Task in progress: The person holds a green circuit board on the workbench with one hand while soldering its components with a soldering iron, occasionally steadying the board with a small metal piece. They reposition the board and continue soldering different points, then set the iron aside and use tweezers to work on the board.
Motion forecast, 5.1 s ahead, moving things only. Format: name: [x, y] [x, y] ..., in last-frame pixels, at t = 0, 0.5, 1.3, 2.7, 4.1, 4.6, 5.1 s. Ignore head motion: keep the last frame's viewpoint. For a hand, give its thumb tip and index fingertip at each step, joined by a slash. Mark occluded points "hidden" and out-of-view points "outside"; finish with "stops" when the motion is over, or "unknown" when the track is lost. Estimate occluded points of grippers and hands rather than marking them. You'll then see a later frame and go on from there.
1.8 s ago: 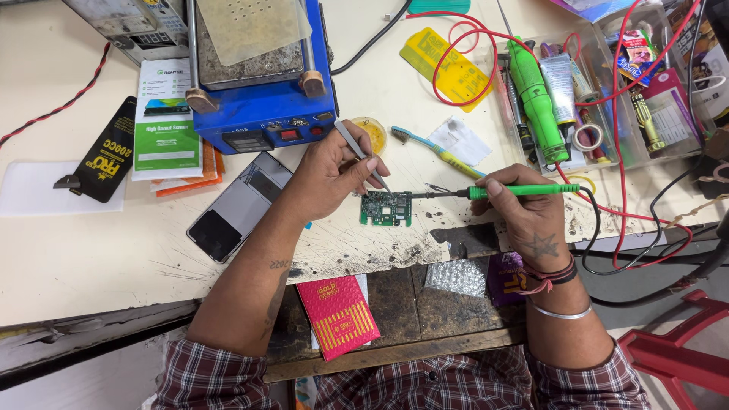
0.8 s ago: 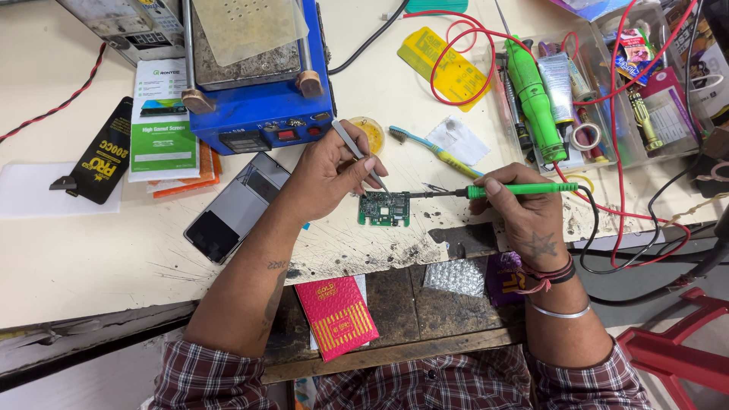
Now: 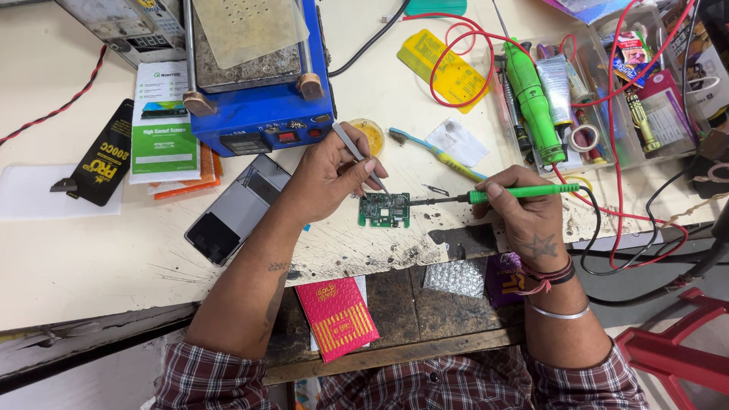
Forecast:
green soldering iron: [497, 195] [498, 194] [497, 194] [496, 194] [499, 192] [507, 160] [482, 141]
left hand: [371, 162]/[363, 153] [371, 161]/[363, 151] [371, 161]/[364, 152] [371, 162]/[364, 152] [375, 169]/[370, 158] [382, 173]/[378, 165] [372, 173]/[370, 169]
right hand: [490, 187]/[484, 189] [492, 186]/[486, 190] [492, 185]/[486, 190] [490, 186]/[483, 189] [494, 182]/[488, 188] [514, 136]/[507, 159] [476, 120]/[479, 146]

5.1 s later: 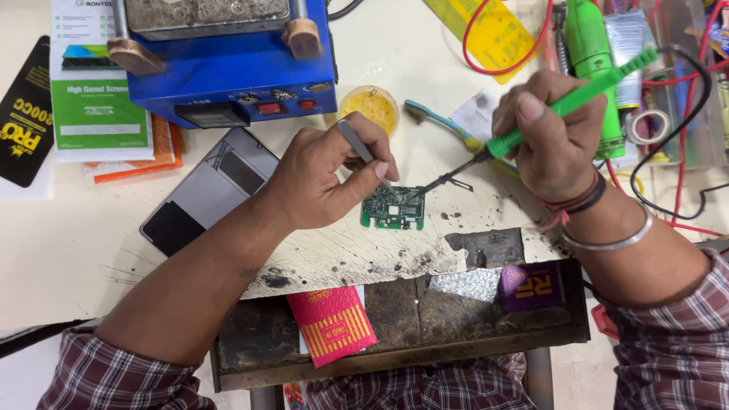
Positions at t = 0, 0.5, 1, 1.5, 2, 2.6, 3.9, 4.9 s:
green circuit board: [393, 207] [393, 207] [396, 207] [393, 185] [393, 177] stops
green soldering iron: [529, 129] [532, 133] [535, 140] [535, 140] [533, 138] [526, 140] [520, 143] [519, 143]
right hand: [527, 101]/[522, 133] [522, 117]/[513, 141] [523, 125]/[516, 146] [520, 123]/[516, 147] [523, 121]/[514, 141] [515, 126]/[504, 145] [507, 127]/[497, 145] [509, 126]/[496, 147]

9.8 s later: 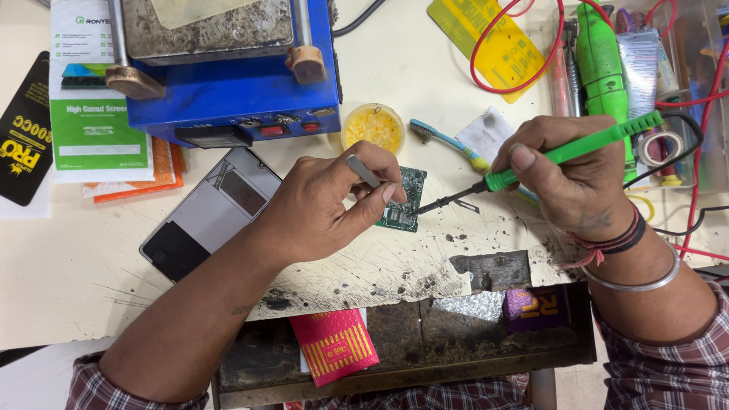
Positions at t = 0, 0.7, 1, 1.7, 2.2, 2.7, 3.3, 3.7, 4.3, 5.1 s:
green circuit board: [401, 199] [397, 197] [395, 198] [394, 197] [392, 198] [394, 197] [391, 200] [391, 214] stops
green soldering iron: [532, 165] [542, 154] [540, 154] [528, 162] [527, 158] [530, 159] [535, 149] [526, 155] stops
metal tweezers: [371, 180] [373, 182] [368, 176] [371, 174] [370, 173] [371, 174] [364, 167] [369, 173] stops
left hand: [393, 191]/[389, 179] [392, 194]/[393, 182] [392, 184]/[387, 174] [391, 183]/[387, 173] [391, 182]/[389, 171] [389, 183]/[385, 171] [385, 173]/[380, 165] [387, 184]/[385, 173] stops
right hand: [519, 150]/[506, 167] [531, 134]/[517, 151] [529, 133]/[515, 150] [514, 147]/[502, 164] [516, 143]/[504, 162] [521, 141]/[507, 159] [528, 130]/[512, 148] [512, 138]/[499, 155] [522, 134]/[511, 152] [519, 134]/[507, 153]

